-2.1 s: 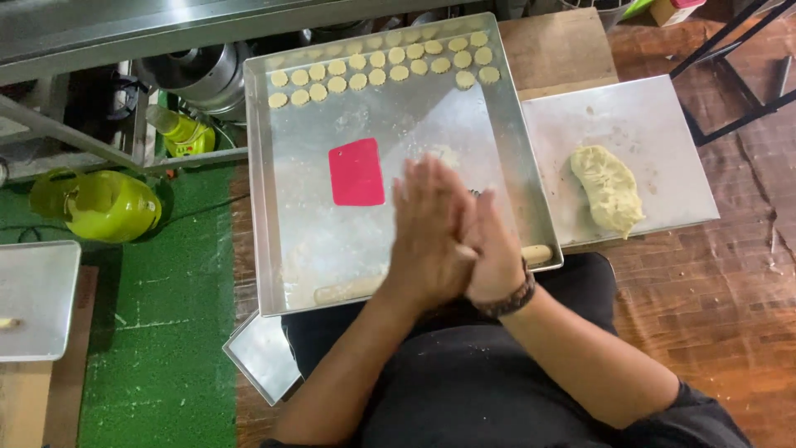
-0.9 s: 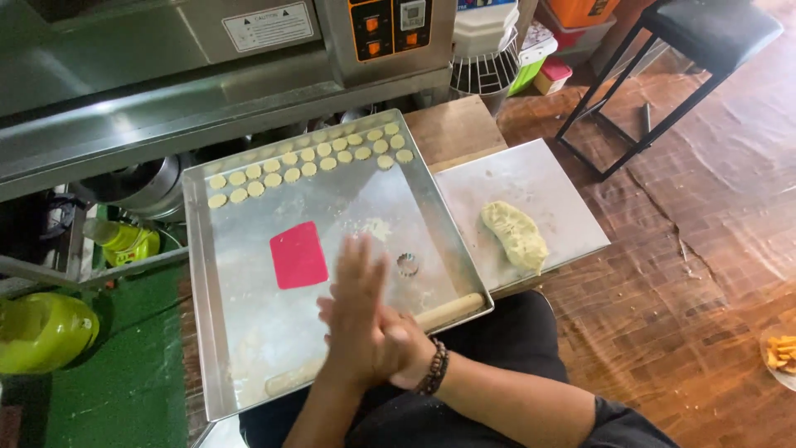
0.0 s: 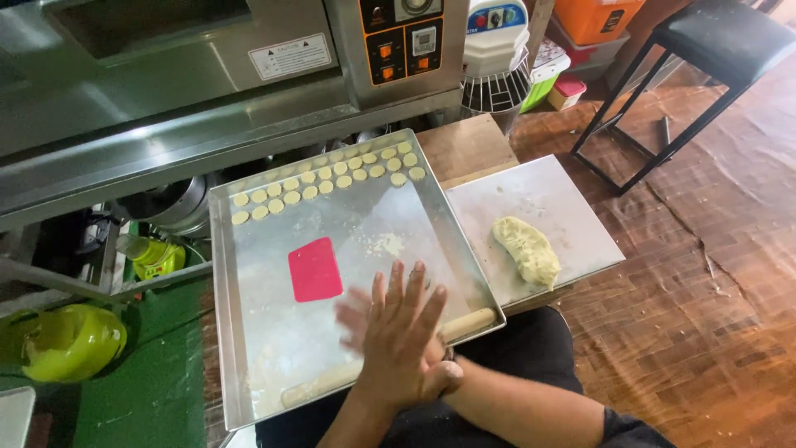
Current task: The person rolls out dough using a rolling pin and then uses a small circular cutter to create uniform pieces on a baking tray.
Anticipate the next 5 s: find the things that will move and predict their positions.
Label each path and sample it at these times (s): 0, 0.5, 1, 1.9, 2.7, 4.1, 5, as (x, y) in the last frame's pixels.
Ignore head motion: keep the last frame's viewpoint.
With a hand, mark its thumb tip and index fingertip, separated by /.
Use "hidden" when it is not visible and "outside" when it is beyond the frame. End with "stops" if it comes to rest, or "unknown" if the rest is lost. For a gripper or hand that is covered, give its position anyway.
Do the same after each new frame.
small piece of dough: hidden hidden (386, 316) (376, 309) (381, 308) (373, 327) (383, 331)
left hand: (439, 355)/(431, 286) (362, 313)/(345, 264) (385, 321)/(387, 301) (376, 314)/(367, 291) (378, 323)/(369, 301) (373, 329)/(378, 312) (383, 342)/(381, 320)
right hand: (393, 300)/(352, 299) (378, 319)/(347, 307) (392, 298)/(372, 286) (385, 313)/(378, 310) (389, 310)/(391, 299) (377, 340)/(375, 317) (392, 330)/(389, 321)

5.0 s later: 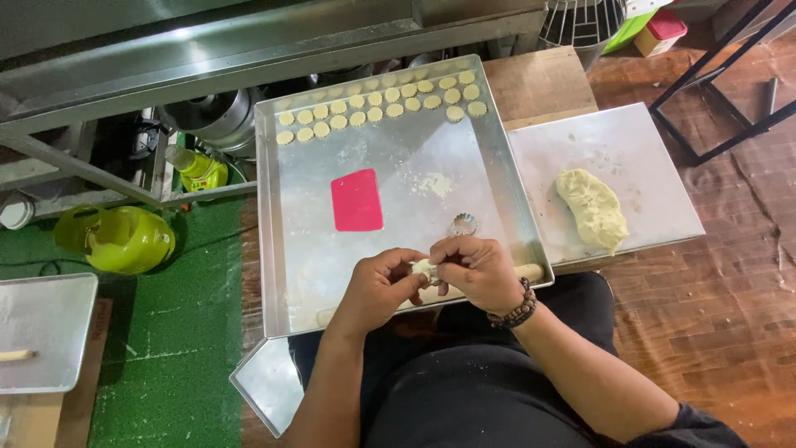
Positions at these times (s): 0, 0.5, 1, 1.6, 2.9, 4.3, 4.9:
left hand: (426, 280)/(425, 257) (414, 261)/(416, 261) (423, 267)/(423, 253) (431, 273)/(437, 246) (401, 249)/(393, 218) (433, 289)/(433, 254) (419, 256)/(420, 248)
right hand: (435, 269)/(433, 260) (420, 273)/(419, 260) (436, 255)/(431, 251) (445, 253)/(444, 251) (426, 257)/(428, 254) (434, 262)/(440, 257) (436, 261)/(426, 247)

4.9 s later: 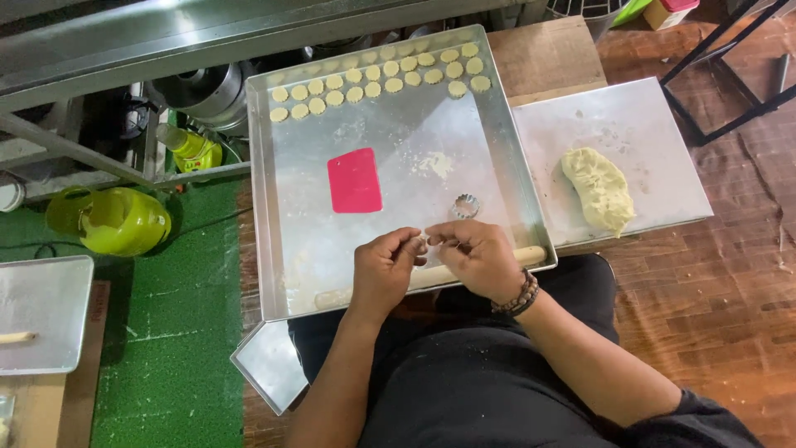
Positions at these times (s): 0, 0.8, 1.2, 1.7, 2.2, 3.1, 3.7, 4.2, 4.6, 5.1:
left hand: (419, 240)/(420, 232) (434, 255)/(434, 238) (428, 242)/(430, 231) (424, 254)/(430, 229) (442, 253)/(454, 217) (489, 304)/(476, 215) (472, 265)/(460, 201) (509, 335)/(513, 235) (492, 327)/(489, 230) (493, 297)/(471, 205)
right hand: (437, 246)/(426, 231) (436, 242)/(432, 246) (431, 236)/(431, 228) (418, 253)/(421, 241) (433, 236)/(401, 220) (454, 230)/(433, 205) (451, 208)/(392, 211) (433, 200)/(375, 208) (465, 213)/(404, 220) (483, 197)/(409, 182)

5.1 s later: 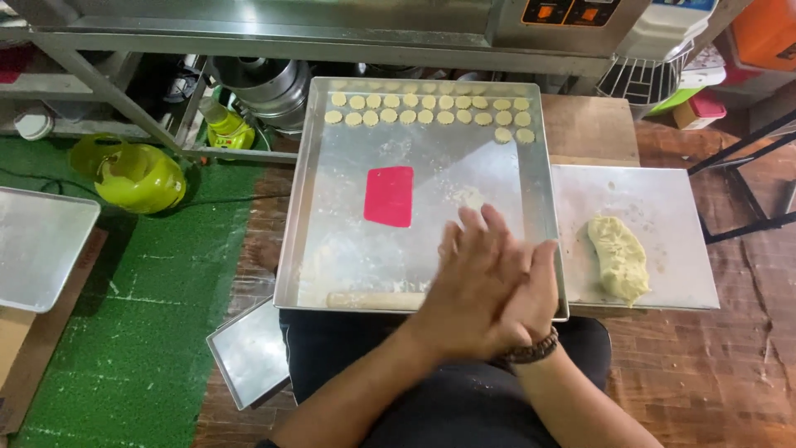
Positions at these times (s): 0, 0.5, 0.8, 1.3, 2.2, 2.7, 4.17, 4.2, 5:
left hand: (528, 337)/(527, 247) (520, 347)/(533, 260) (526, 363)/(542, 268) (529, 345)/(534, 256) (524, 330)/(529, 250) (537, 364)/(551, 272) (519, 326)/(522, 246) (519, 325)/(519, 245) (530, 342)/(535, 257)
right hand: (531, 243)/(463, 212) (478, 272)/(431, 244) (499, 255)/(445, 228) (495, 249)/(457, 217) (523, 253)/(459, 222) (496, 250)/(456, 238) (510, 256)/(452, 224) (519, 253)/(455, 222) (491, 264)/(445, 231)

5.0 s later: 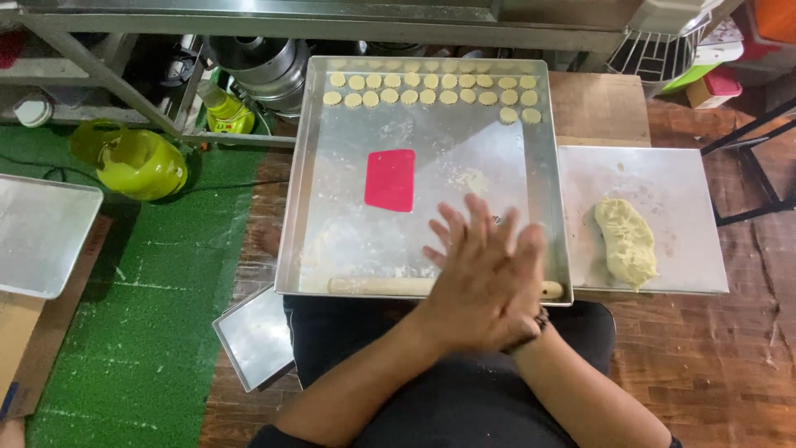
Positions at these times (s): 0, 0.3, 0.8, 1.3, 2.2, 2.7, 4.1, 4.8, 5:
small piece of dough: hidden hidden hidden hidden hidden hidden (451, 263) (454, 246) (454, 246)
wooden rolling pin: (445, 287) (445, 287) (445, 287) (445, 287) (445, 287) (445, 287) (443, 288) (443, 272) (443, 271)
left hand: (533, 328)/(540, 241) (533, 315)/(531, 223) (527, 318)/(535, 235) (528, 311)/(528, 231) (517, 294)/(507, 209) (520, 299)/(520, 216) (427, 291)/(432, 277) (435, 286)/(428, 268) (434, 285)/(428, 265)
right hand: (494, 249)/(446, 215) (523, 217)/(457, 201) (499, 241)/(445, 215) (543, 225)/(464, 195) (481, 238)/(455, 223) (450, 247)/(439, 230) (456, 261)/(451, 253) (477, 250)/(474, 241) (474, 242)/(475, 229)

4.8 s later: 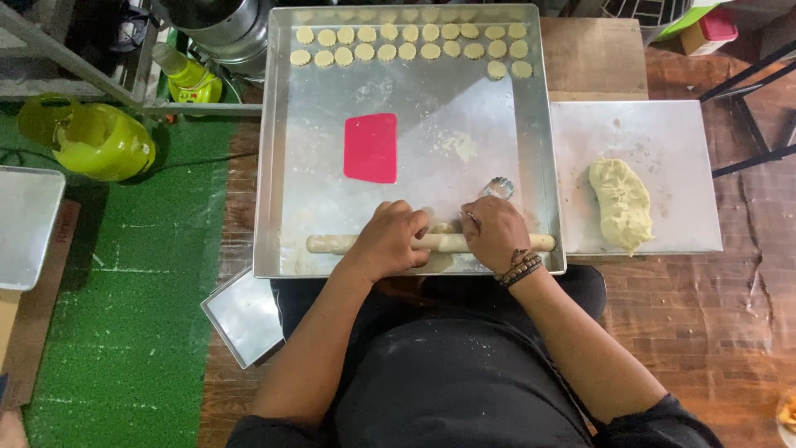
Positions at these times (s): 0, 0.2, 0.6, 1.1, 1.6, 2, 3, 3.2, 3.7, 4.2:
wooden rolling pin: (430, 243) (431, 242) (431, 235) (430, 231) (432, 221) (432, 214) (433, 189) (433, 196) (432, 215) (435, 233)
left hand: (423, 258)/(415, 239) (422, 257)/(415, 236) (428, 250)/(418, 229) (418, 186)/(408, 177) (417, 168)/(406, 161) (415, 159)/(405, 155) (422, 126)/(410, 127) (421, 138)/(409, 139) (414, 171)/(408, 166) (422, 199)/(413, 188)
right hand: (466, 217)/(463, 207) (462, 209)/(464, 195) (461, 204)/(463, 187) (452, 196)/(460, 170) (454, 177)/(465, 155) (455, 165)/(467, 147) (461, 139)/(468, 132) (459, 145)/(469, 135) (453, 172)/(468, 153) (456, 203)/(463, 180)

